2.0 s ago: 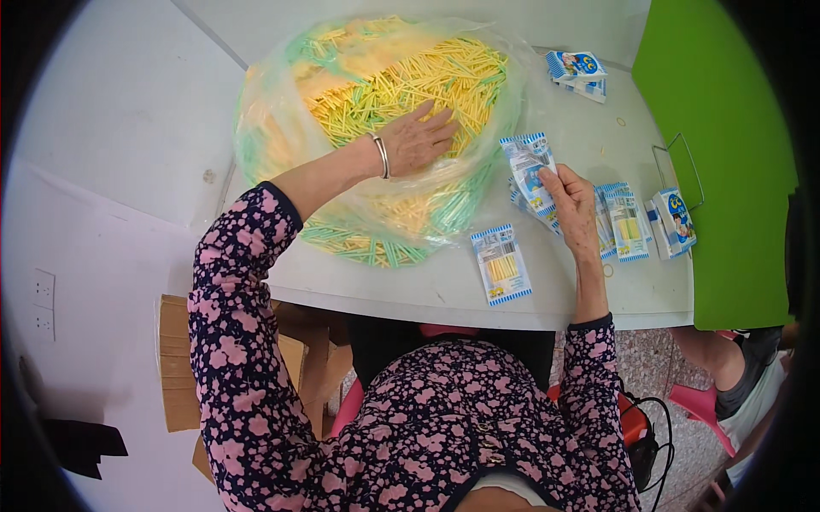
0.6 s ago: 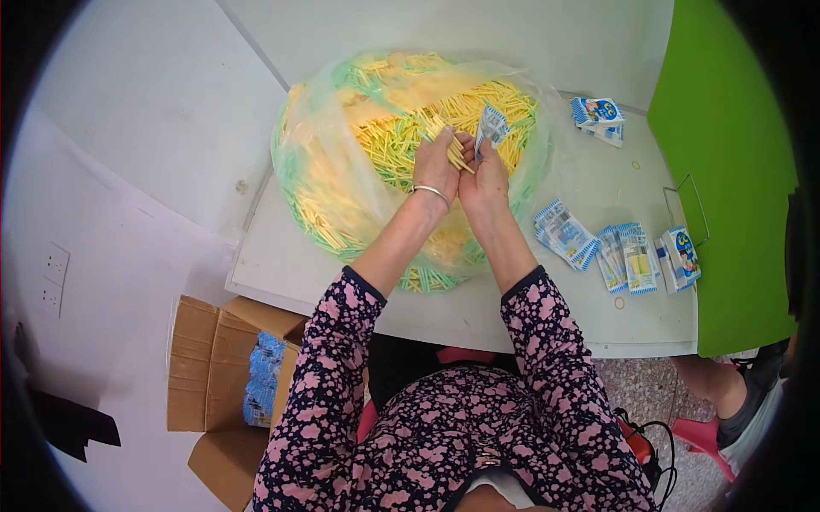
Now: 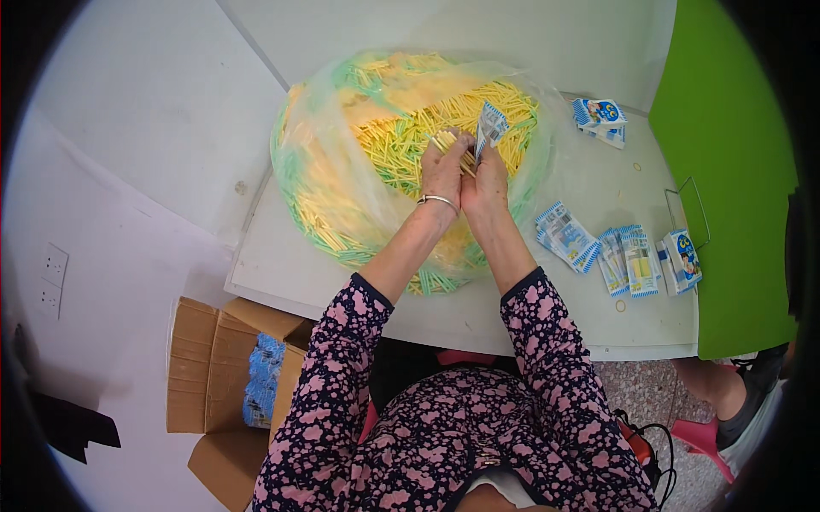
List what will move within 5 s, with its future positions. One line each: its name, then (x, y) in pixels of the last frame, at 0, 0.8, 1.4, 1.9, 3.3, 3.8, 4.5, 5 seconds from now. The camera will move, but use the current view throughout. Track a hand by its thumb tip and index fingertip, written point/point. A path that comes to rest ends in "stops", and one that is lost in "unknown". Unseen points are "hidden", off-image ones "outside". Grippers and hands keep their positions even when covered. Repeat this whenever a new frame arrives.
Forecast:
blue and white plastic packet: (488, 132) (490, 178) (498, 194) (505, 208) (504, 211) (512, 214) (511, 212) (518, 229)
bunch of yellow and green sticks: (452, 150) (441, 118) (470, 145) (475, 156) (472, 170) (496, 187) (510, 218) (516, 235)
left hand: (463, 137)/(453, 129) (426, 88)/(450, 98) (466, 117)/(495, 137) (481, 136)/(497, 151) (471, 145)/(499, 160) (502, 180)/(502, 170) (513, 200)/(518, 178) (520, 219)/(524, 195)
right hand: (487, 139)/(475, 133) (504, 180)/(495, 187) unknown

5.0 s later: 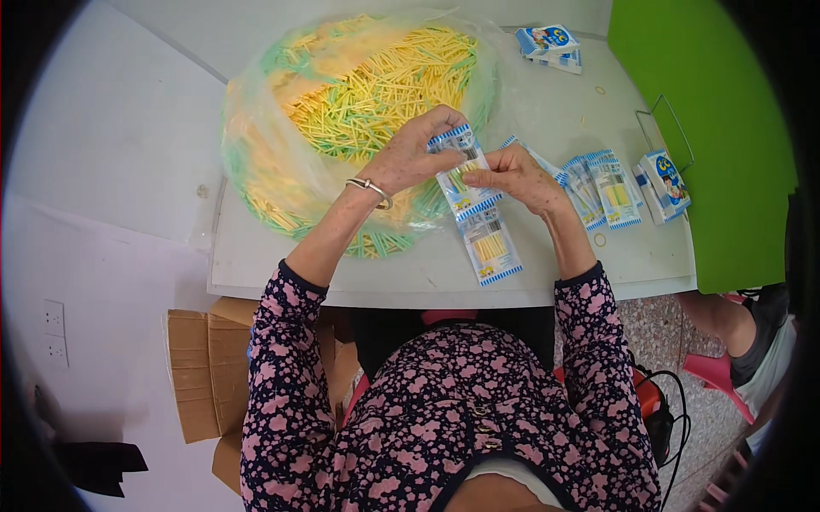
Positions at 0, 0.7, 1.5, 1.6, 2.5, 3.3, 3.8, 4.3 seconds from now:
blue and white plastic packet: (464, 172) (472, 240) stops
blue and white plastic packet: hidden (520, 171) (503, 161) (503, 160) (508, 141) (505, 142) (463, 135) (457, 152)
bunch of yellow and green sticks: (463, 178) (473, 244) stops
bunch of yellow sticks: hidden hidden hidden hidden hidden hidden (353, 84) (398, 85)
left hand: (463, 160)/(463, 134) (485, 201)/(485, 166) (480, 142)/(481, 134) (483, 150)/(482, 146) (408, 139)/(427, 118) (400, 115)/(404, 101) (360, 66)/(373, 74) (408, 66)/(441, 84)
right hand: (469, 180)/(463, 180) (523, 171)/(528, 161) (509, 161)/(509, 152) (507, 163)/(507, 160) (519, 135)/(524, 154) (515, 137)/(520, 157) (479, 123)/(475, 135) (466, 146)/(459, 154)

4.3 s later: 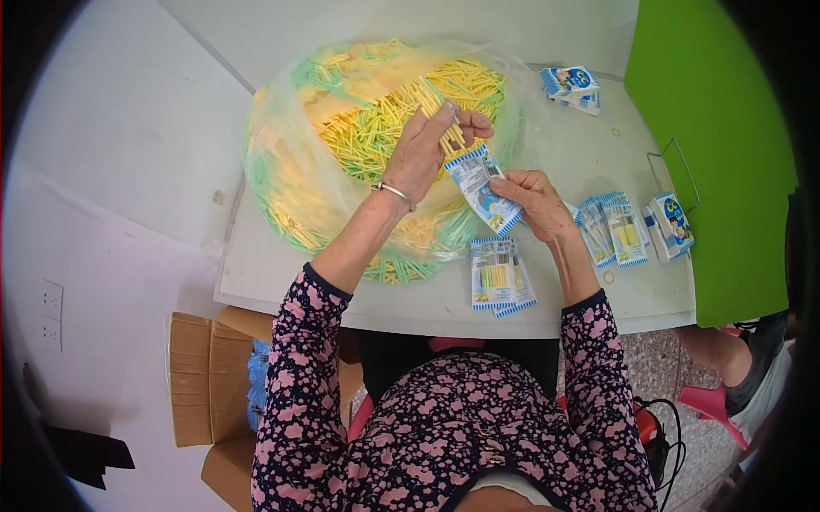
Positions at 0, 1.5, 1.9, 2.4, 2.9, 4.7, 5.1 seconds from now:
blue and white plastic packet: (484, 188) (485, 207) (483, 214) (491, 208) (494, 198) (494, 192) (485, 209)
bunch of yellow sticks: (439, 119) (443, 146) (442, 146) (449, 160) (494, 200) (495, 201) (486, 216)
left hand: (451, 102)/(478, 123) (442, 127)/(464, 138) (444, 124)/(472, 138) (459, 156)/(479, 159) (473, 172)/(474, 154) (415, 126)/(416, 133) (462, 125)/(468, 134)
right hand: (494, 183)/(486, 190) (496, 200)/(488, 204) (495, 207)/(486, 212) (498, 201)/(489, 203) (501, 193)/(489, 189) (494, 200)/(486, 200) (486, 216)/(483, 224)

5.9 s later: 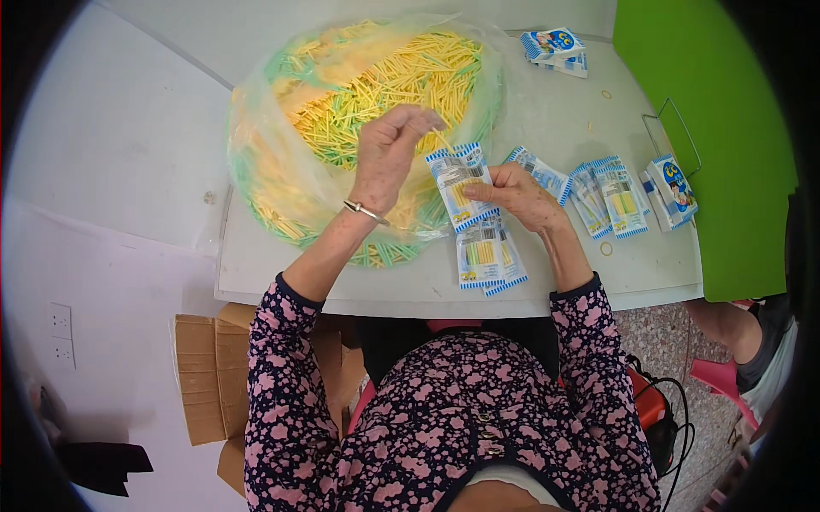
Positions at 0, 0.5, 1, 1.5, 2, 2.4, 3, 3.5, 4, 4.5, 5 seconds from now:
blue and white plastic packet: (463, 186) (464, 186) (470, 192) (464, 238) (474, 253) stops
blue and white plastic packet: (539, 174) (539, 174) (539, 174) (539, 174) (530, 176) (496, 172) (478, 167) (536, 125) (526, 124) (525, 126) (502, 123)
bunch of yellow sticks: (464, 193) (465, 194) (470, 200) (463, 244) (473, 258) stops
left hand: (430, 122)/(442, 127) (412, 142)/(430, 127) (447, 166)/(464, 149) (460, 217)/(467, 206) (478, 227)/(483, 200) (487, 161)/(477, 156) (456, 142)/(457, 136) (441, 122)/(436, 106) (465, 129)/(438, 129) (447, 120)/(434, 117) (389, 86)/(395, 93)
right hand: (466, 192)/(460, 197) (468, 193)/(461, 195) (468, 196)/(462, 199) (513, 184)/(513, 170) (536, 171)/(541, 159) (502, 170)/(506, 150) (494, 171)/(489, 172) (544, 135)/(537, 137) (537, 137)/(529, 138) (534, 137)/(528, 139) (511, 131)/(503, 130)

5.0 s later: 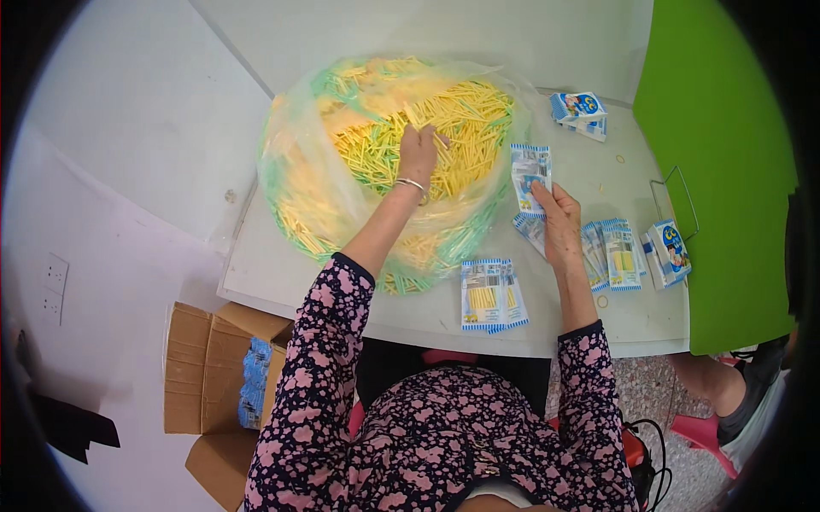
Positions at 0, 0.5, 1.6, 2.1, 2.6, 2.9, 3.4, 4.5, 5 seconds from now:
blue and white plastic packet: (532, 178) (454, 133) (448, 147) (462, 182) (471, 190) (471, 188) (450, 168) (492, 223) (480, 280)
bunch of yellow sticks: (423, 128) (425, 154) (391, 131) (417, 123) (435, 128) (442, 146) (452, 173) (493, 230) (478, 284)
left hand: (428, 125)/(432, 132) (416, 133)/(422, 135) (401, 125)/(405, 132) (425, 110)/(449, 133) (450, 124)/(471, 141) (449, 137)/(470, 147) (441, 156)/(435, 138) (492, 209)/(494, 187) (480, 273)/(487, 248)
right hand: (534, 185)/(526, 184) (452, 136)/(445, 132) (463, 147)/(458, 146) (474, 183)/(467, 187) (479, 195)/(469, 194) (479, 189)/(468, 191) (466, 166)/(452, 165) (496, 236)/(488, 230) (557, 227)/(561, 220)

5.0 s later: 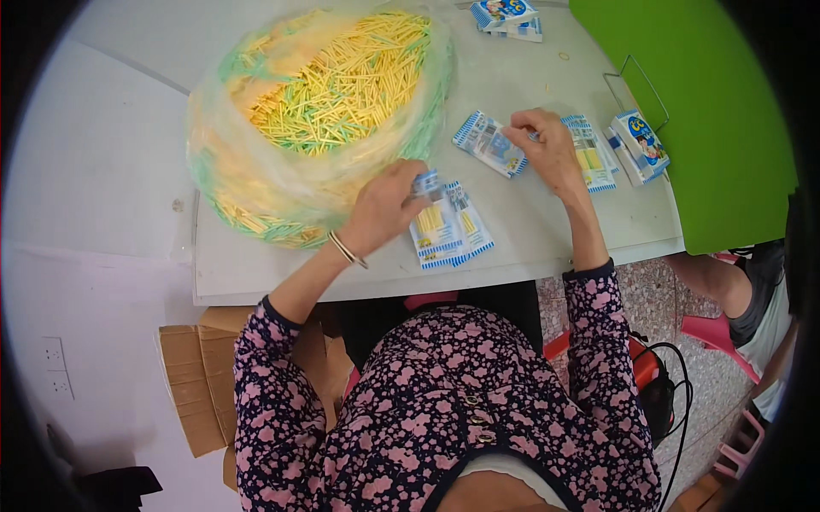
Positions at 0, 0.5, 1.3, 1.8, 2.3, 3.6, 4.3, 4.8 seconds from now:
blue and white plastic packet: (491, 143) (486, 134) (412, 160) (443, 91) (472, 76) (367, 60) (349, 55) (346, 114)
bunch of yellow sticks: hidden hidden hidden hidden hidden (338, 87) (342, 82) (297, 77)
left hand: (427, 206)/(429, 178) (437, 168)/(428, 137) (410, 136)/(407, 134) (394, 81)/(381, 87) (407, 87)/(388, 87) (337, 70)/(341, 71) (352, 70)/(359, 64) (284, 56)/(307, 62)
right hand: (504, 138)/(508, 129) (505, 127)/(511, 119) (427, 147)/(433, 150) (464, 104)/(468, 123) (490, 88)/(502, 113) (385, 66)/(372, 68) (375, 55)/(367, 56) (384, 109)/(383, 119)

